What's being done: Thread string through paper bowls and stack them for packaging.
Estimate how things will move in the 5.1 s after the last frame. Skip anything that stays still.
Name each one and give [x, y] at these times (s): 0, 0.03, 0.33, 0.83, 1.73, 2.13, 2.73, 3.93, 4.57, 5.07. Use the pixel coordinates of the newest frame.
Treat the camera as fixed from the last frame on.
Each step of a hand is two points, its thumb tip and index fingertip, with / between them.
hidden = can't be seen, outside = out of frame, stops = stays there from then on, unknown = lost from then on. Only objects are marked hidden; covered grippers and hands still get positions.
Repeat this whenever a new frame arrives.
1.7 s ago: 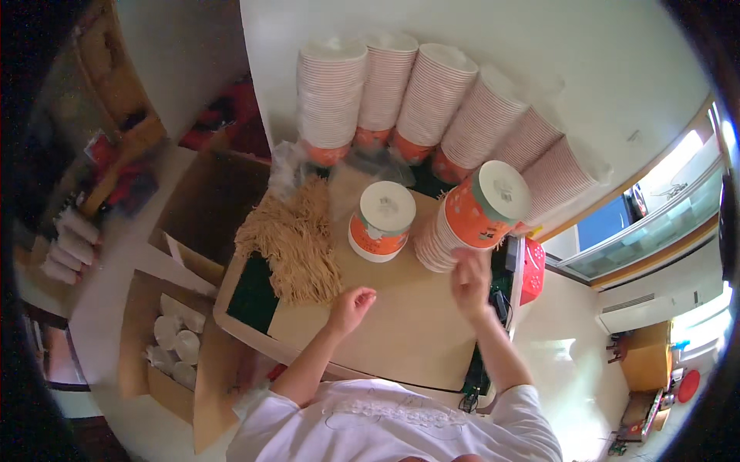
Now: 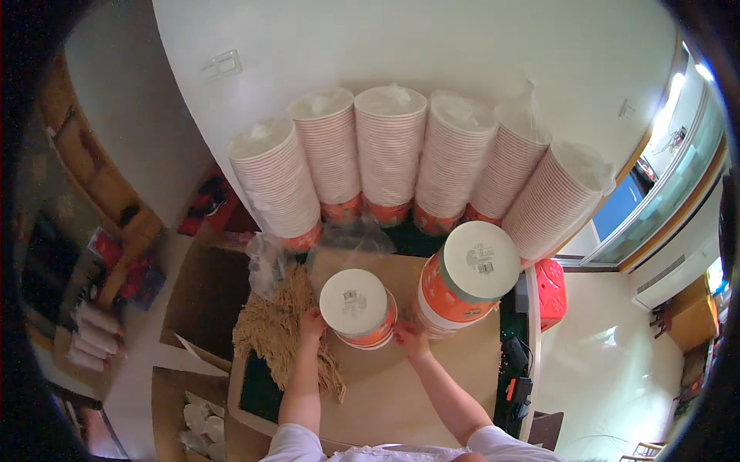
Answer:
orange and white paper bowl: [357, 307] [359, 308] [359, 311] [356, 300] [375, 420] [394, 428] [409, 411] [400, 442] stops
tan piece of string: hidden hidden hidden hidden hidden hidden hidden [323, 411] [381, 425] [374, 434]
left hand: [324, 311]/[324, 314] [326, 311]/[326, 315] [324, 311]/[325, 314] [320, 306]/[321, 307] [316, 388]/[316, 385] [318, 392]/[320, 389] [329, 390]/[329, 388] [315, 389]/[315, 392] [351, 443]/[347, 441] [367, 437]/[375, 428]
right hand: [396, 328]/[394, 330] [397, 327]/[395, 330] [397, 327]/[394, 331] [398, 318]/[395, 321] [426, 427]/[422, 425] [440, 428]/[439, 427] [444, 404]/[443, 402] [376, 428]/[371, 423] [423, 375]/[418, 397] [382, 445]/[379, 445]

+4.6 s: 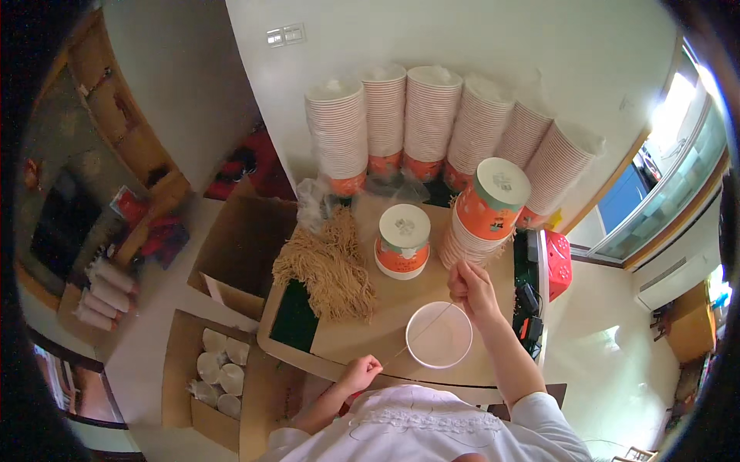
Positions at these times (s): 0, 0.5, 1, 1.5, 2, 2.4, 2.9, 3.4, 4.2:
tan piece of string: [419, 333] [424, 314] [577, 307] [459, 324] [431, 333] [419, 315] [413, 320] [415, 322] [409, 339]
left hand: [381, 370]/[377, 369] [418, 316]/[424, 309] [390, 314]/[394, 310] [444, 335]/[449, 311] [427, 332]/[427, 333] [414, 314]/[410, 318] [409, 318]/[416, 312] [409, 321]/[416, 316] [406, 324]/[410, 324]
right hand: [463, 261]/[459, 280] [431, 325]/[426, 329] [683, 359]/[678, 354] [465, 327]/[462, 326] [434, 337]/[437, 335] [427, 323]/[428, 322] [422, 320]/[420, 319] [420, 322]/[419, 322] [410, 365]/[404, 356]

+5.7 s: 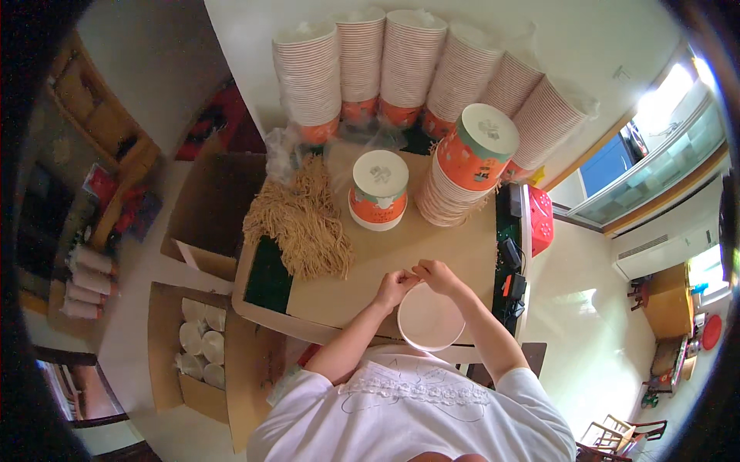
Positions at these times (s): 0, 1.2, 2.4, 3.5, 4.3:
tan piece of string: [413, 275] [414, 281] [407, 289] stops
left hand: [417, 278]/[416, 282] [412, 280]/[411, 284] [404, 285]/[409, 287] [401, 283]/[404, 285] [403, 287]/[401, 286]
right hand: [414, 269]/[419, 273] [420, 275]/[423, 277] [416, 287]/[416, 286] stops

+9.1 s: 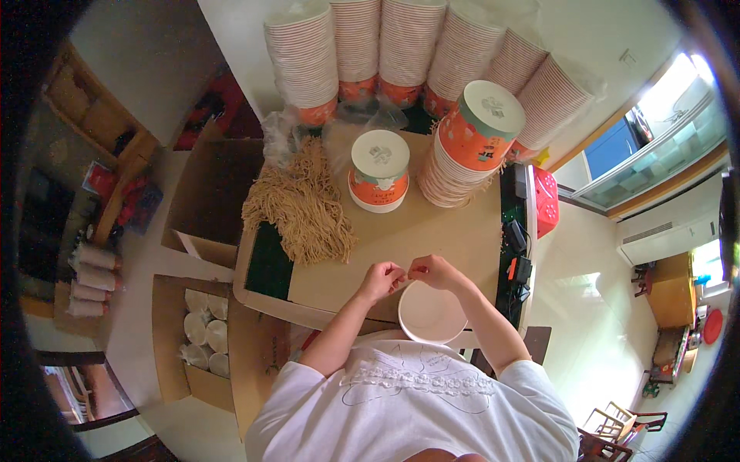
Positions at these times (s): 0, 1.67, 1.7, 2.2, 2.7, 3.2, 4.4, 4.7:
tan piece of string: [407, 275] [411, 268] [412, 267] [405, 275] [405, 278] [393, 290] [424, 267] [424, 267]
left hand: [403, 269]/[402, 275] [405, 267]/[405, 266] [404, 266]/[403, 266] [414, 251]/[411, 250] [414, 255]/[410, 255] [403, 256]/[401, 253] [426, 263]/[424, 262] [425, 264]/[423, 262]
right hand: [413, 276]/[412, 275] [420, 270]/[421, 270] [421, 269]/[422, 270] [424, 262]/[425, 265] [429, 266]/[429, 269] stops

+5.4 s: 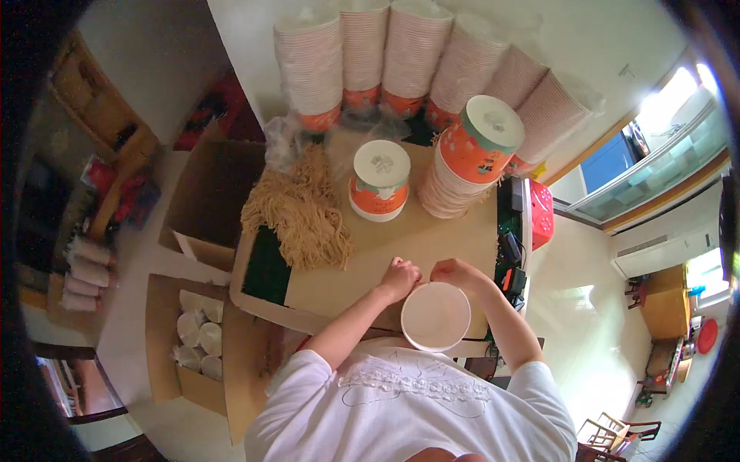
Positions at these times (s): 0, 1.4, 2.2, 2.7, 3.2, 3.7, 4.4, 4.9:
orange and white paper bowl: [436, 316] [421, 275] [411, 286] [416, 290] stops
tan piece of string: [421, 281] [457, 278] [502, 285] [493, 283] [443, 279] [431, 268] stops
left hand: [417, 282]/[414, 280] [389, 278]/[386, 267] [379, 269]/[387, 257] [387, 266]/[385, 248] [434, 276]/[438, 263] [426, 268]/[428, 261] [425, 266]/[423, 269] [420, 265]/[416, 269]
right hand: [434, 278]/[432, 281] [458, 266]/[455, 270] [562, 255]/[560, 256] [534, 250]/[530, 249] [442, 271]/[441, 273] [432, 272]/[434, 272] stops

